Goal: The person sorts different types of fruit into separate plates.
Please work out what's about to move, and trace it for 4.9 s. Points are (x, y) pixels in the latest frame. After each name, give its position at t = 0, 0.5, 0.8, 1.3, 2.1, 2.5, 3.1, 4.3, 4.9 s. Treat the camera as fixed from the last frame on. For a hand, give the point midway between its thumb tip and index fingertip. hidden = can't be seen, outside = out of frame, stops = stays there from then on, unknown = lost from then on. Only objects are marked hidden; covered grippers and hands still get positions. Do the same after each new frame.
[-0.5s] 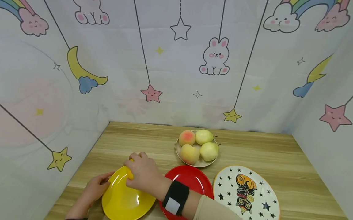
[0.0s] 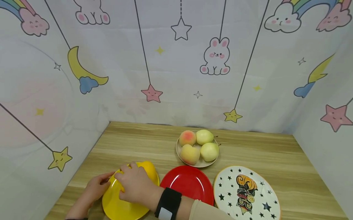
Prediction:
orange: (127, 183) (125, 188) (125, 189) hidden hidden hidden hidden (127, 193) (127, 193)
right hand: (116, 183) (112, 191) (111, 195) (113, 201) (113, 204) (112, 204) (112, 204) (140, 194) (166, 190)

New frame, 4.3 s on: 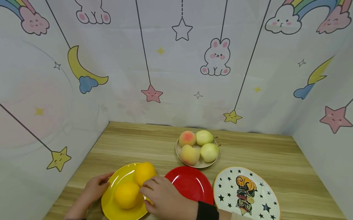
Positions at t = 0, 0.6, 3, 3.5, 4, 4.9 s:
left hand: (110, 176) (110, 176) (130, 160) (170, 173) stops
right hand: (140, 195) (165, 191) unknown

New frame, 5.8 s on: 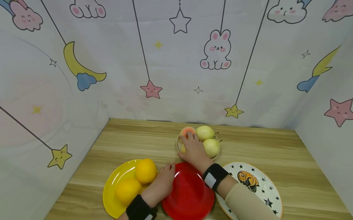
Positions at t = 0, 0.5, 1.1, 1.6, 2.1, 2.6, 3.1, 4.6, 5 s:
pale yellow peach: (189, 150) (188, 149) (189, 150) (189, 150) (188, 150) (186, 148) (187, 150) (190, 175) (190, 177)
right hand: (176, 145) (178, 147) (180, 150) (180, 150) (179, 149) (176, 149) (176, 148) (180, 175) (180, 179)

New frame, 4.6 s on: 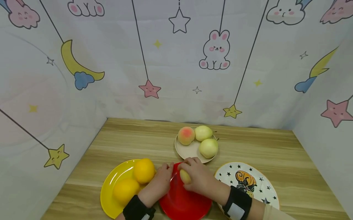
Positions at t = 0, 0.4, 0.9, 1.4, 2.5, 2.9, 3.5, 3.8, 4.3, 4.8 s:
right hand: (178, 175) (179, 179) (178, 182) (178, 182) (177, 158) (178, 139) (172, 132) (170, 128) (170, 127) (170, 130)

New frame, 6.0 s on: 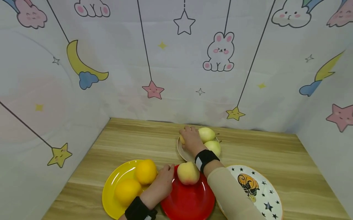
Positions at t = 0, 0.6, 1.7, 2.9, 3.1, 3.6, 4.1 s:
peach with red blush: (187, 137) (187, 138) (186, 144) (203, 157) (207, 160) (211, 175) (208, 188)
right hand: (178, 138) (177, 139) (177, 144) (194, 156) (198, 161) (201, 176) (198, 188)

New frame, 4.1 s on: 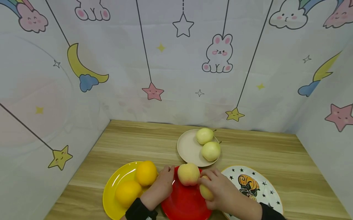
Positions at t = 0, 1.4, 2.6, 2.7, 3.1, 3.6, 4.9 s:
peach with red blush: (208, 189) (197, 199) stops
right hand: (198, 189) (184, 203) (186, 205) (186, 206) (185, 205) (185, 205) (256, 172)

